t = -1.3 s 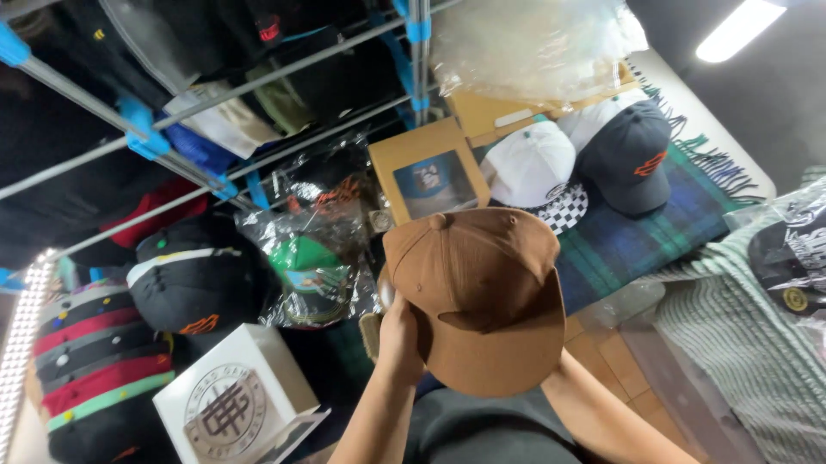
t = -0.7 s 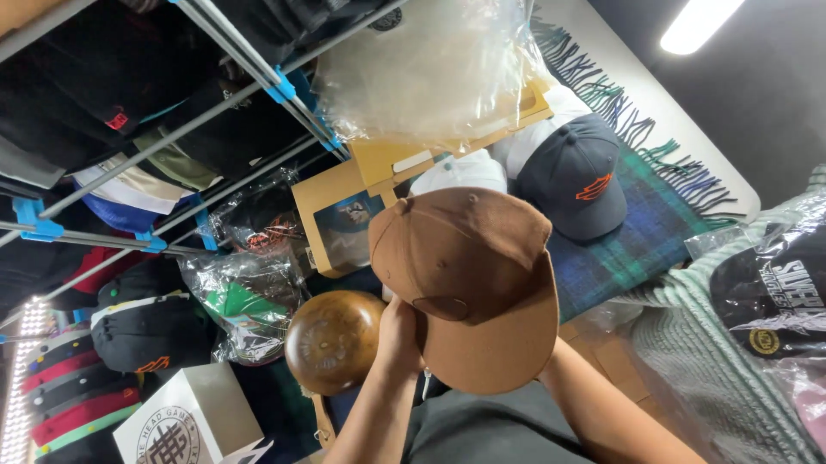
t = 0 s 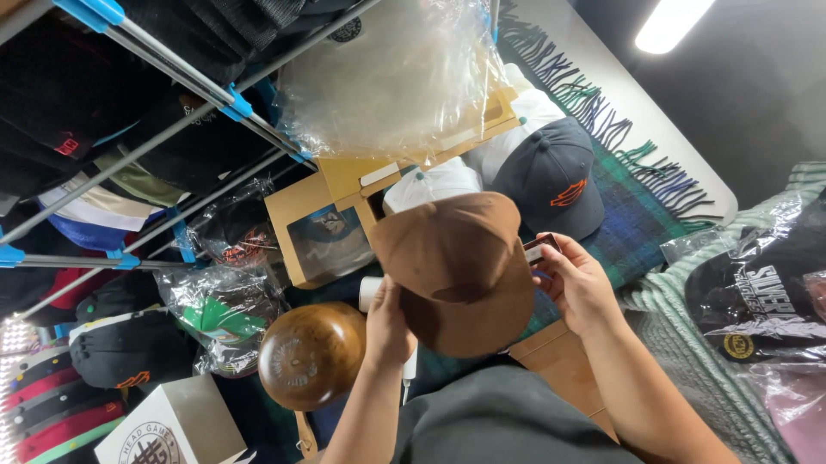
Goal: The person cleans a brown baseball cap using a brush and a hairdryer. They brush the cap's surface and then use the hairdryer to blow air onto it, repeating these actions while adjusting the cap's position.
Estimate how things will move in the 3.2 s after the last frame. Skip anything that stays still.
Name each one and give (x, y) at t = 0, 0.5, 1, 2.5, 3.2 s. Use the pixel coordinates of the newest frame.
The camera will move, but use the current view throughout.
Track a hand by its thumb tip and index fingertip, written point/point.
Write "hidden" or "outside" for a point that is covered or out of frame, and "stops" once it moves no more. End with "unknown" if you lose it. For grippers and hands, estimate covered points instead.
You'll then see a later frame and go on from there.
brown baseball cap: (454, 268) (475, 246) (460, 235) stops
small dark tag with white label: (538, 250) (534, 223) (520, 221) (525, 259) hidden
left hand: (397, 272)/(414, 265) (451, 264)/(427, 247) (453, 251)/(411, 254) (447, 248)/(411, 249) (447, 244)/(410, 246)
right hand: (544, 250)/(538, 237) (514, 232)/(528, 216) (504, 226)/(522, 216) (522, 260)/(528, 248) (513, 230)/(515, 222)

